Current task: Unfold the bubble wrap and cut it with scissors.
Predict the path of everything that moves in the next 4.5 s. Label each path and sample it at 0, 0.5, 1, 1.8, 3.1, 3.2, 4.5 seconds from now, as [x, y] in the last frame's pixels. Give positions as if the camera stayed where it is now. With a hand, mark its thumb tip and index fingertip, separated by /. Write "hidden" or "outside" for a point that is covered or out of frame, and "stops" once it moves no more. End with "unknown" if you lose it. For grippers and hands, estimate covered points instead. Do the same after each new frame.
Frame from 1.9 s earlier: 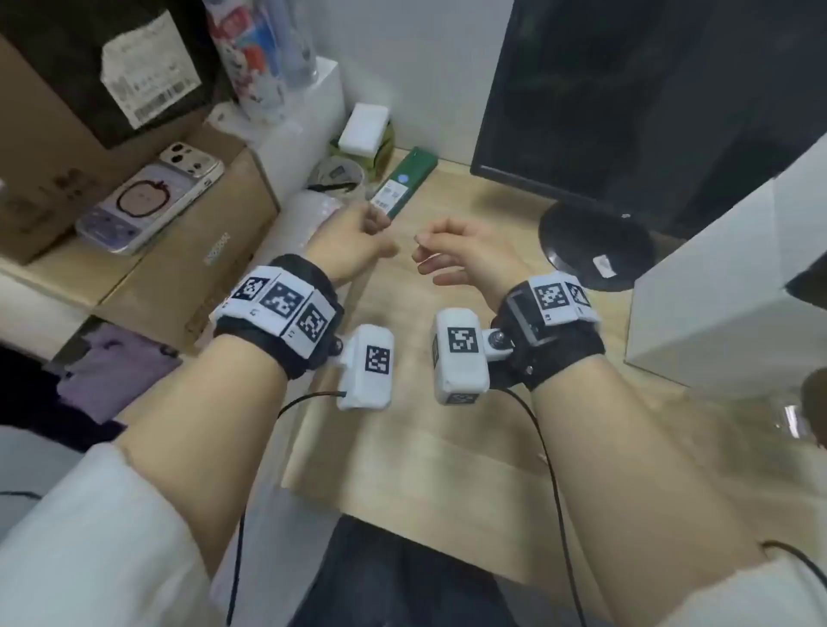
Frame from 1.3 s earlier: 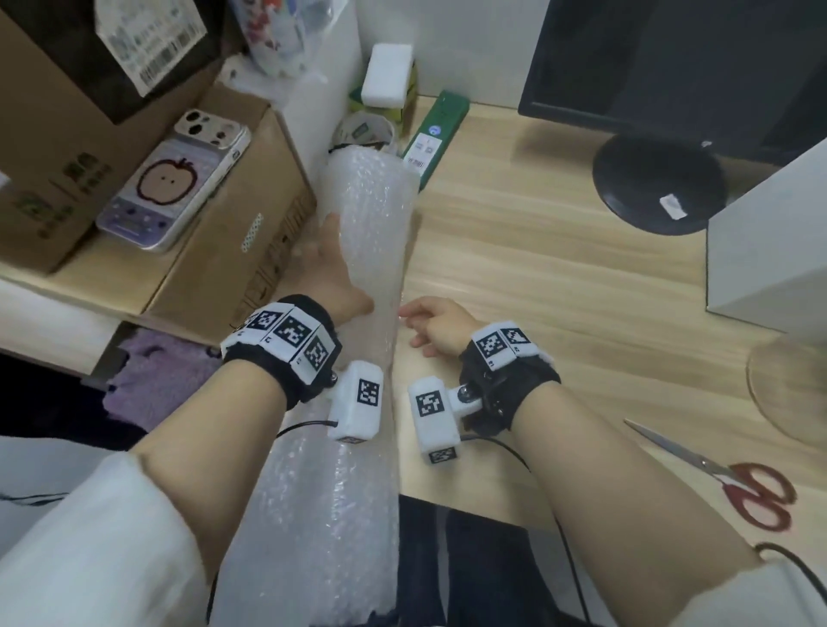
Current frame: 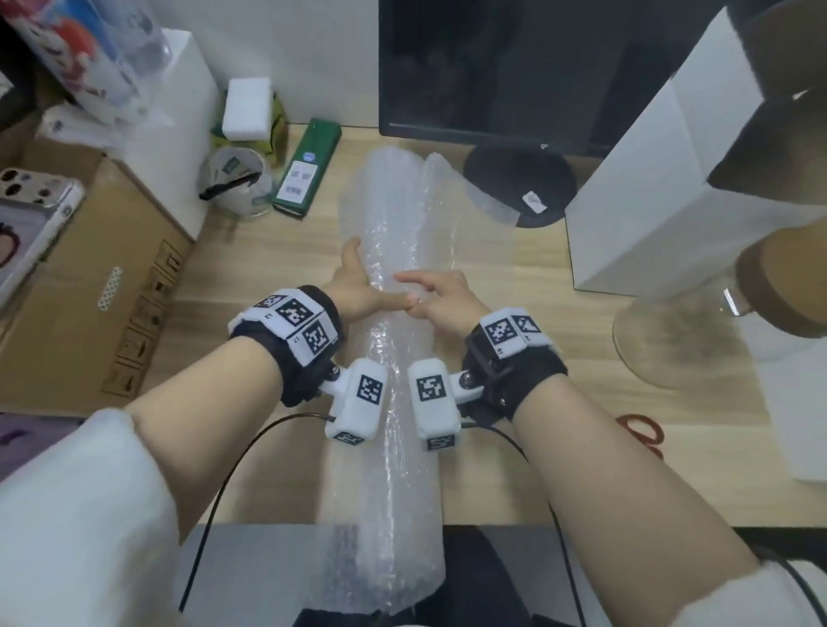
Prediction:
roll of bubble wrap: [395, 362] [319, 358] [290, 364] [231, 346] [264, 320] [266, 320] [248, 348]
bubble wrap sheet: hidden [455, 269] [463, 285] [453, 281] [470, 281] stops
red-handled scissors: [638, 433] [638, 433] [638, 433] [638, 433] [587, 415] [597, 422] [415, 385]
left hand: [421, 299]/[353, 239] [319, 284]/[357, 249] [310, 297]/[295, 244] [340, 344]/[271, 277] [350, 346]/[276, 275] [349, 344]/[277, 275] [331, 363]/[283, 271]
right hand: [410, 304]/[396, 272] [470, 332]/[468, 309] [471, 354]/[475, 325] [508, 356]/[507, 325] [600, 425]/[614, 417] [625, 427]/[632, 437] [393, 403]/[405, 429]

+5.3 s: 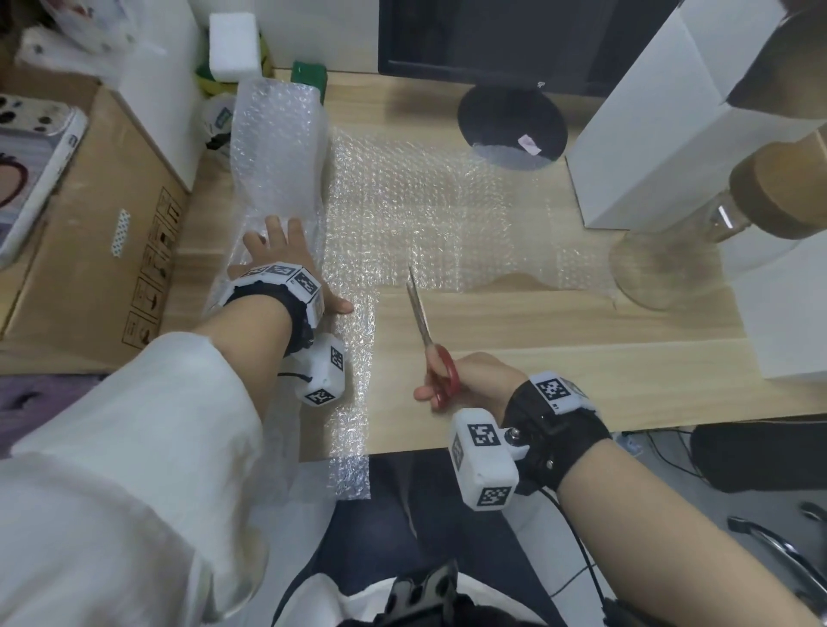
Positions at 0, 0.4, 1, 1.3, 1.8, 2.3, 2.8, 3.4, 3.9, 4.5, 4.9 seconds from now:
roll of bubble wrap: [274, 284] [273, 284] [287, 296] [288, 298] [293, 295] stops
red-handled scissors: [429, 344] [409, 338] [395, 290] [397, 283] [399, 282] [391, 270] [387, 253] [387, 239] [382, 216] [377, 209] [372, 188]
left hand: [352, 310]/[295, 229] [353, 310]/[295, 226] [365, 274]/[299, 223] [358, 283]/[299, 229] [355, 290]/[298, 235] [356, 293]/[301, 236] [354, 293]/[302, 241] [354, 294]/[303, 240] [353, 297]/[304, 241] [351, 301]/[307, 247] [346, 304]/[309, 249]
right hand: [414, 346]/[425, 375] [412, 322]/[408, 376] [377, 279]/[384, 333] [371, 272]/[385, 339] [378, 278]/[396, 336] [366, 257]/[377, 310] [369, 244]/[378, 302] [360, 236]/[377, 281] [354, 212]/[376, 261] [347, 206]/[374, 258] [342, 187]/[369, 242]

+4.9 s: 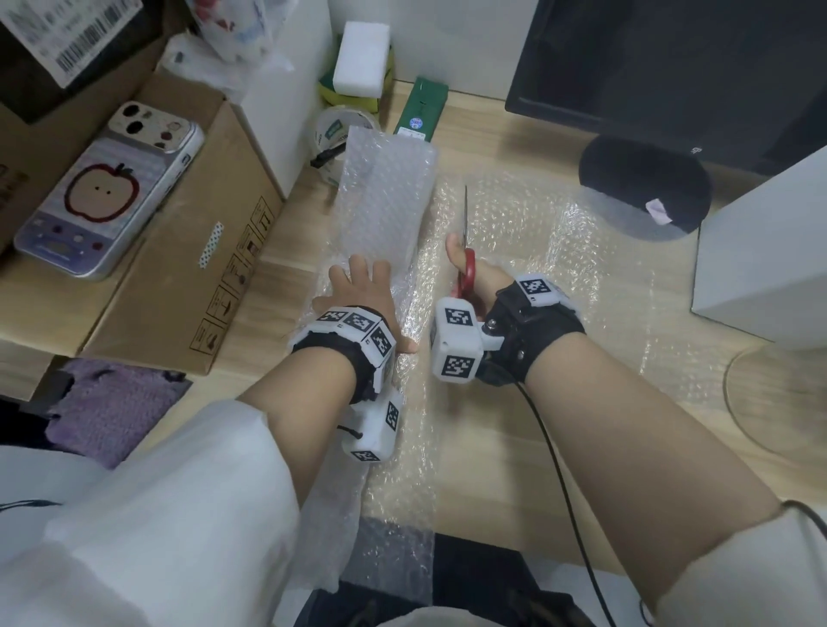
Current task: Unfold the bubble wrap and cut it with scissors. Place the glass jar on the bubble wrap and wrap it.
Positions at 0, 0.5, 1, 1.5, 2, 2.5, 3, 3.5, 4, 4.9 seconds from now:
roll of bubble wrap: [359, 336] [359, 337] [361, 342] [364, 342] [367, 336] [357, 359] [357, 351] [326, 336] [320, 290] [320, 290]
bubble wrap sheet: [575, 274] [575, 274] [575, 274] [575, 274] [575, 274] [575, 274] [575, 274] [574, 243] [569, 330] [660, 353]
red-handled scissors: [467, 248] [470, 223] [459, 216] [458, 180] [458, 154] [464, 193] [368, 156] [374, 218] [347, 257] [347, 257]
glass jar with wooden lid: [782, 394] [782, 394] [782, 394] [782, 394] [782, 394] [782, 394] [782, 394] [782, 394] [782, 394] outside
left hand: [408, 348]/[384, 281] [412, 351]/[384, 281] [412, 352]/[383, 282] [414, 349]/[382, 280] [414, 349]/[382, 281] [439, 247]/[404, 265] [383, 181]/[390, 193] [375, 239]/[361, 190] [553, 322]/[500, 259] outside
right hand: [435, 237]/[448, 294] [436, 215]/[447, 266] [429, 202]/[448, 257] [429, 170]/[437, 228] [434, 138]/[452, 199] [433, 211]/[457, 237] [427, 245]/[423, 212] [540, 323]/[542, 284] [582, 407]/[560, 387] outside

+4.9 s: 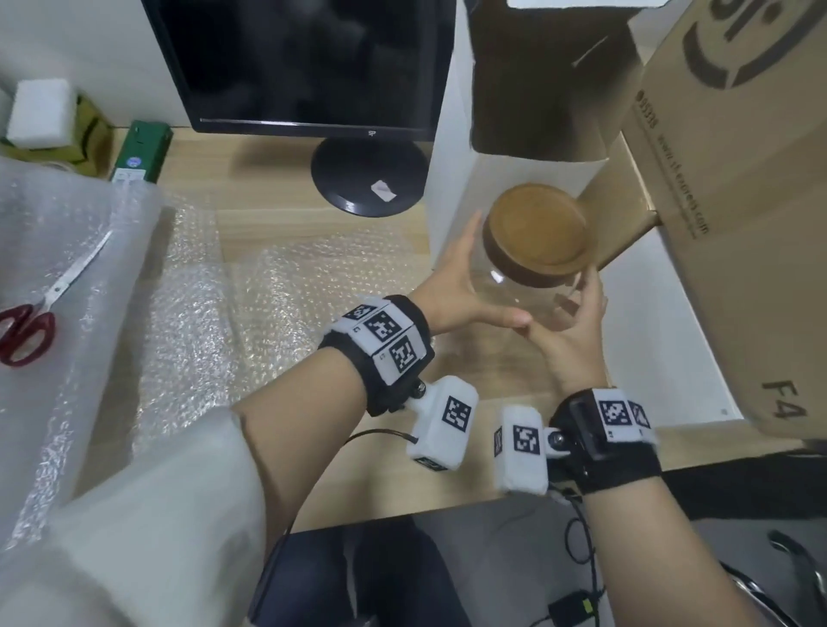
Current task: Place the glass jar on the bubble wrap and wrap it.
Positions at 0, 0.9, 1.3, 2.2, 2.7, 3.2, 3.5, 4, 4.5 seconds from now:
bubble wrap sheet: [329, 304] [316, 324] [319, 361] [311, 364] [330, 365] [331, 365] [334, 356] [323, 364] [260, 359]
glass jar with wooden lid: [530, 265] [448, 299] [386, 362] [378, 331] [372, 332] [366, 337] [379, 335] [358, 335] [281, 333]
left hand: [541, 312]/[485, 221] [358, 381]/[358, 301] [361, 342]/[370, 322] [351, 313]/[335, 289] [340, 314]/[332, 295] [335, 326]/[326, 305] [353, 325]/[339, 307] [313, 321]/[314, 322] [229, 300]/[242, 319]
right hand: [504, 312]/[578, 253] [422, 315]/[422, 186] [364, 319]/[340, 238] [423, 279]/[409, 285] [414, 359]/[410, 361] [432, 350]/[433, 355] [440, 342]/[439, 343] [419, 328]/[409, 332] [283, 353]/[276, 319]

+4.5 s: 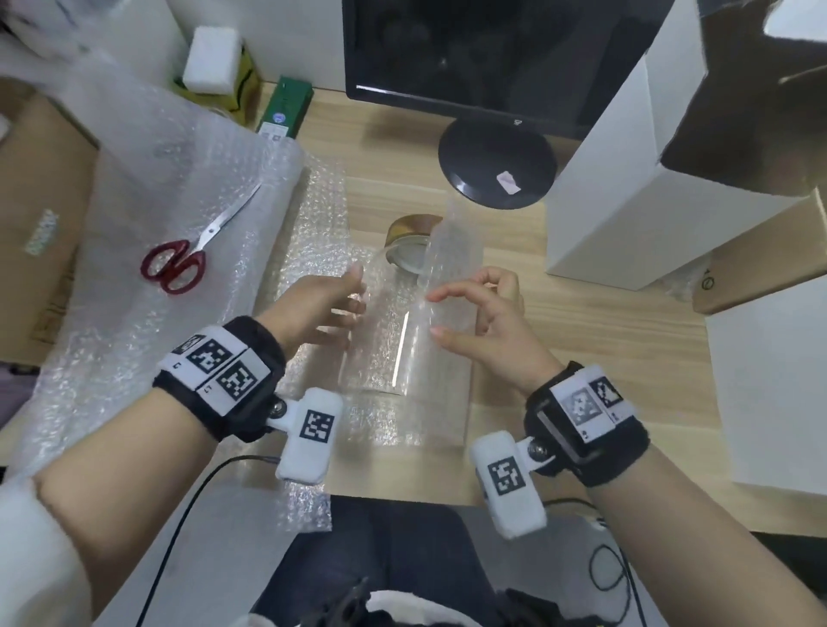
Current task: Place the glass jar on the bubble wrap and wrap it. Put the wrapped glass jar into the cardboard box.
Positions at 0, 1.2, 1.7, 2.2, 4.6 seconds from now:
bubble wrap sheet: [413, 336] [491, 335] [454, 334] [432, 326] outside
glass jar with wooden lid: [403, 310] [495, 331] [458, 323] [433, 315] outside
white cardboard box: [672, 175] [672, 175] [672, 175] [672, 175] [631, 288]
left hand: [373, 271]/[370, 289] [489, 330]/[471, 345] [397, 314]/[382, 286] [390, 266]/[421, 292] outside
right hand: [422, 333]/[428, 300] [528, 333]/[526, 293] [513, 303]/[506, 310] [482, 272]/[449, 296] [671, 254]/[646, 250]

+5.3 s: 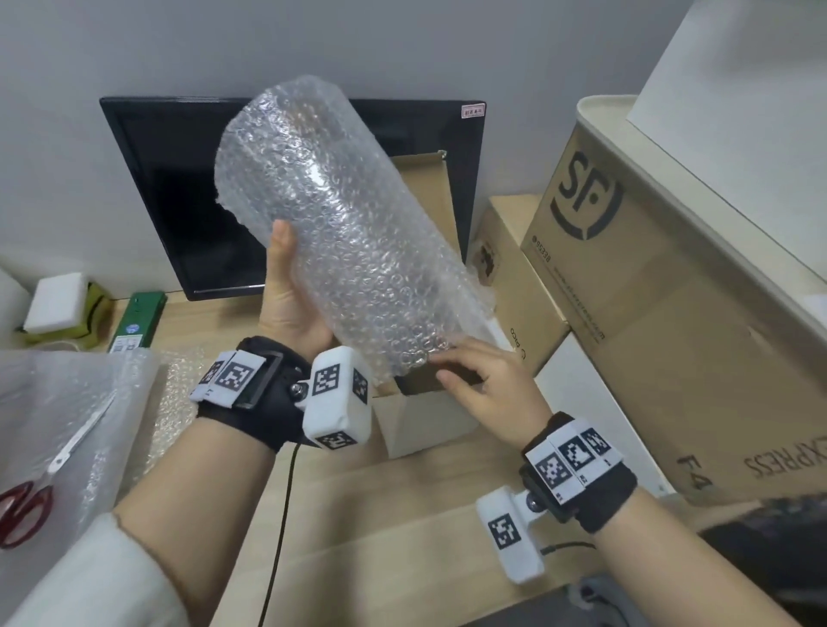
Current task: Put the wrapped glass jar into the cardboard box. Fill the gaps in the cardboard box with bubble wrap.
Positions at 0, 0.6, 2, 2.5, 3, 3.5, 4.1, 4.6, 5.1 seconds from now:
bubble wrap sheet: [351, 226] [368, 226] [435, 344] [465, 335] [453, 352] [429, 340] [421, 324] [414, 324] [399, 323]
glass jar with wooden lid: [349, 226] [369, 230] [444, 335] [460, 334] [451, 346] [424, 343] [415, 329] [409, 333] hidden
white cardboard box: [433, 388] [443, 390] [450, 380] [450, 380] [449, 381] [406, 370] stops
small crumpled bubble wrap scrap: [458, 377] [458, 377] [458, 377] [458, 377] [458, 377] [458, 377] [458, 377] [488, 291] [427, 308]
left hand: [319, 216]/[359, 209] [360, 212]/[372, 210] [420, 370]/[409, 330] [474, 353]/[431, 253] [464, 337]/[465, 301] [428, 319]/[441, 311] [432, 314]/[433, 304] [430, 312]/[435, 303] [414, 325]/[410, 344]
right hand: [437, 372]/[429, 360] [518, 278]/[505, 270] [455, 371]/[466, 294] [482, 333]/[515, 256] [476, 331]/[470, 341] [436, 326]/[454, 274] [488, 367]/[473, 344] [494, 298]/[491, 269] [466, 338]/[446, 318]

